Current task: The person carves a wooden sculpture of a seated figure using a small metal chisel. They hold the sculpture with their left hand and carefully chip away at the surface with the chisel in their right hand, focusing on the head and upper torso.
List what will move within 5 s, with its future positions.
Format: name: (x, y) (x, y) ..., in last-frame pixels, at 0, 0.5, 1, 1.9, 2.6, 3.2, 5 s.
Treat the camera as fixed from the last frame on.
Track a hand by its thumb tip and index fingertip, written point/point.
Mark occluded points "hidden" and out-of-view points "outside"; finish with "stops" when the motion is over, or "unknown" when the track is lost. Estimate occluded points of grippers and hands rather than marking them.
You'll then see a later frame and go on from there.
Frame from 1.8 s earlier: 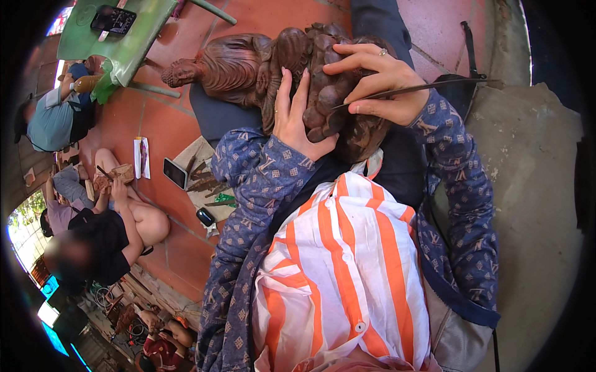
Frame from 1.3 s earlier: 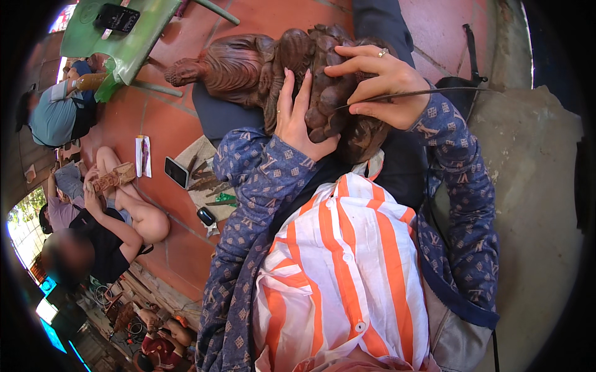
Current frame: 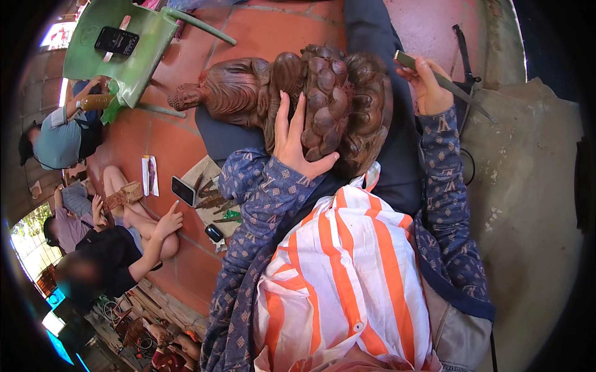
dark wooden seated Buddha statue: (296, 104) (298, 104) (293, 105) (300, 91) (308, 94) (307, 89) hidden
long flat metal chisel: (445, 83) (416, 72) (400, 49) (429, 108) (438, 98) (435, 81) (320, 71)
left hand: (332, 153)/(301, 95) (321, 121)/(286, 75) (175, 91)/(173, 94) (173, 48)/(186, 35) (188, 49)/(200, 42) (217, 50)/(217, 46) unknown
right hand: (419, 59)/(405, 59) (390, 46)/(369, 48) (372, 24)/(352, 31) (430, 78)/(399, 68) (429, 61)/(401, 55) (410, 50)/(391, 53) (300, 127)/(302, 119)

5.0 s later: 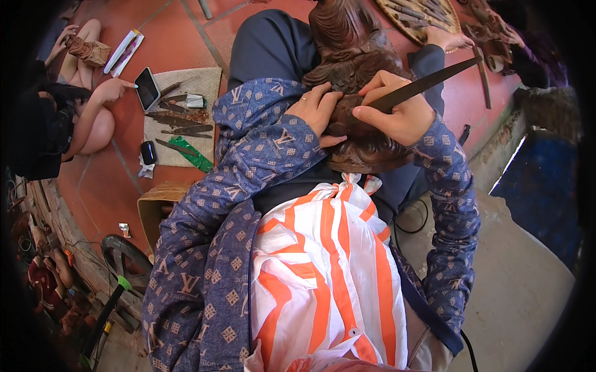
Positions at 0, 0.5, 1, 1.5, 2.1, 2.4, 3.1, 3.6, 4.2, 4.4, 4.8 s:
long flat metal chisel: (417, 87) (423, 83) (427, 83) (430, 87) (409, 68) (409, 64) (407, 71) (409, 62) (408, 65) (404, 68) (410, 68)
right hand: (362, 107)/(365, 102) (367, 103)/(371, 102) (369, 108)/(374, 106) (373, 112)/(374, 108) (364, 106)/(368, 101) (360, 105)/(367, 100) (359, 104)/(363, 97) (361, 95)/(364, 95) (360, 99)/(365, 97) (359, 103)/(364, 100) (361, 105)/(367, 99)

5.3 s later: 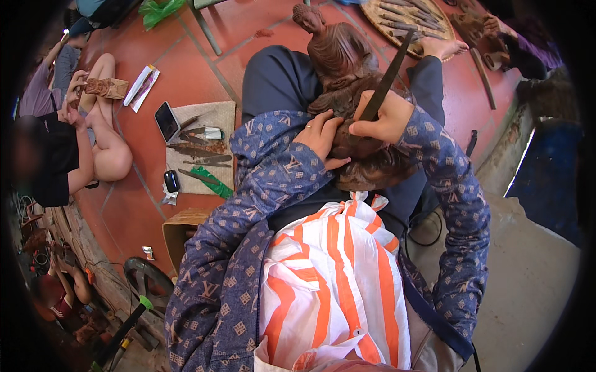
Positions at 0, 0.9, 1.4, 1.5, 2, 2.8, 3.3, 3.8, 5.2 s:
dark wooden seated Buddha statue: (355, 100) (355, 99) (355, 99) (355, 99) (353, 98) (355, 99) (365, 105) (369, 109) (370, 105)
long flat metal chisel: (386, 82) (393, 77) (393, 90) (400, 83) (403, 96) (393, 92) (475, 130) (463, 177) (339, 195)
right hand: (356, 128)/(360, 121) (357, 119)/(365, 120) (356, 126)/(360, 118) (359, 122)/(363, 117) (359, 131)/(362, 124) (357, 129)/(357, 122) (455, 114)/(440, 112) (457, 161)/(450, 160) (344, 165)/(354, 148)

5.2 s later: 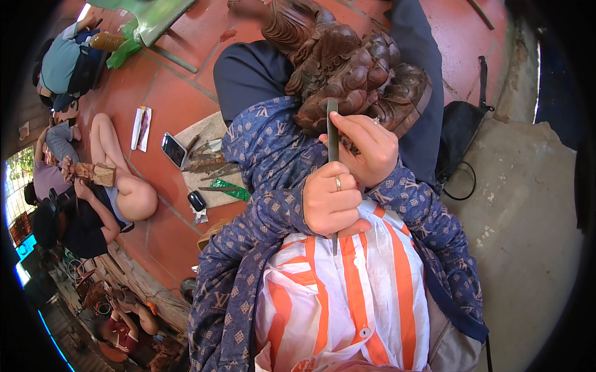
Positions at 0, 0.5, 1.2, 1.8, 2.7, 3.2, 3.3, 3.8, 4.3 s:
long flat metal chisel: (333, 172) (332, 175) (314, 172) (314, 176) (308, 166) (312, 172) (313, 178) (313, 182) (301, 190)
left hand: (366, 226)/(337, 213) (364, 224)/(336, 216) (318, 184)/(325, 164) (310, 185)/(325, 182) (308, 177)/(319, 176) (312, 182)/(323, 181) (312, 186)/(323, 185) (312, 191)/(322, 190) (319, 185)/(316, 184)
right hand: (332, 138)/(334, 117) (330, 141)/(334, 121) (328, 142)/(330, 117) (325, 145)/(330, 121) (324, 140)/(330, 113) (327, 144)/(329, 119) (329, 149)/(328, 124) (329, 151)/(328, 128) (320, 157)/(319, 131)

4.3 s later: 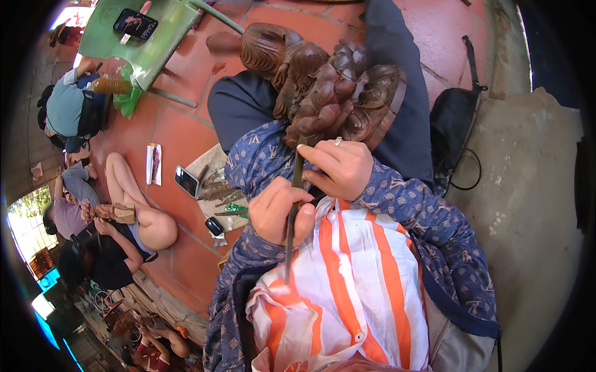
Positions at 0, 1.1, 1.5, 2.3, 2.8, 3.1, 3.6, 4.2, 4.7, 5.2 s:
dark wooden seated Buddha statue: (315, 82) (320, 84) (322, 79) (330, 71) (331, 70) (331, 71) (332, 70) (331, 73) (321, 80) (319, 83)
long flat metal chisel: (293, 206) (425, 143) (382, 139) (392, 141) (391, 137) (396, 143) (397, 139) (399, 136) (423, 116) (411, 123)
left hand: (307, 200)/(304, 200) (327, 126)/(303, 73) (340, 125)/(325, 66) (345, 132)/(340, 76) (350, 134)/(341, 78) (347, 136)/(341, 75) (345, 129)/(325, 59) (352, 127)/(309, 53) (333, 136)/(276, 70) (334, 138)/(306, 83)
right hand: (310, 173)/(302, 151) (390, 125)/(392, 118) (358, 129)/(361, 120) (363, 130)/(364, 121) (370, 136)/(370, 122) (368, 139)/(368, 124) (368, 132)/(367, 118) (371, 130)/(371, 115) (405, 110)/(402, 100) (368, 102)/(369, 95)

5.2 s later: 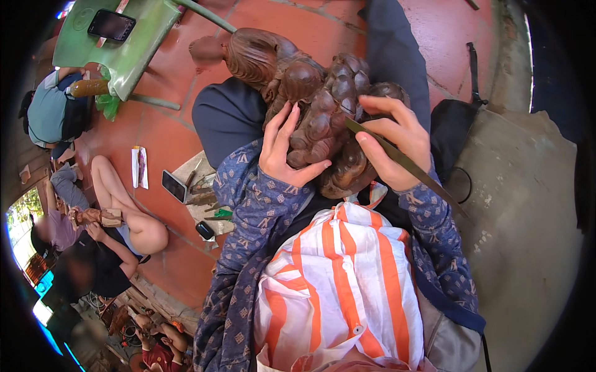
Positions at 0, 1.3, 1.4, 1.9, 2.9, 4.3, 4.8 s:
long flat metal chisel: (408, 164) (420, 114) (424, 105) (425, 103) (423, 113) (421, 100) (421, 120)
right hand: (365, 136)/(367, 128) (350, 116)/(358, 110) (350, 112)/(357, 107) (348, 110)/(355, 108) (346, 117)/(355, 112) (341, 116)/(349, 109) (344, 123)/(350, 116)

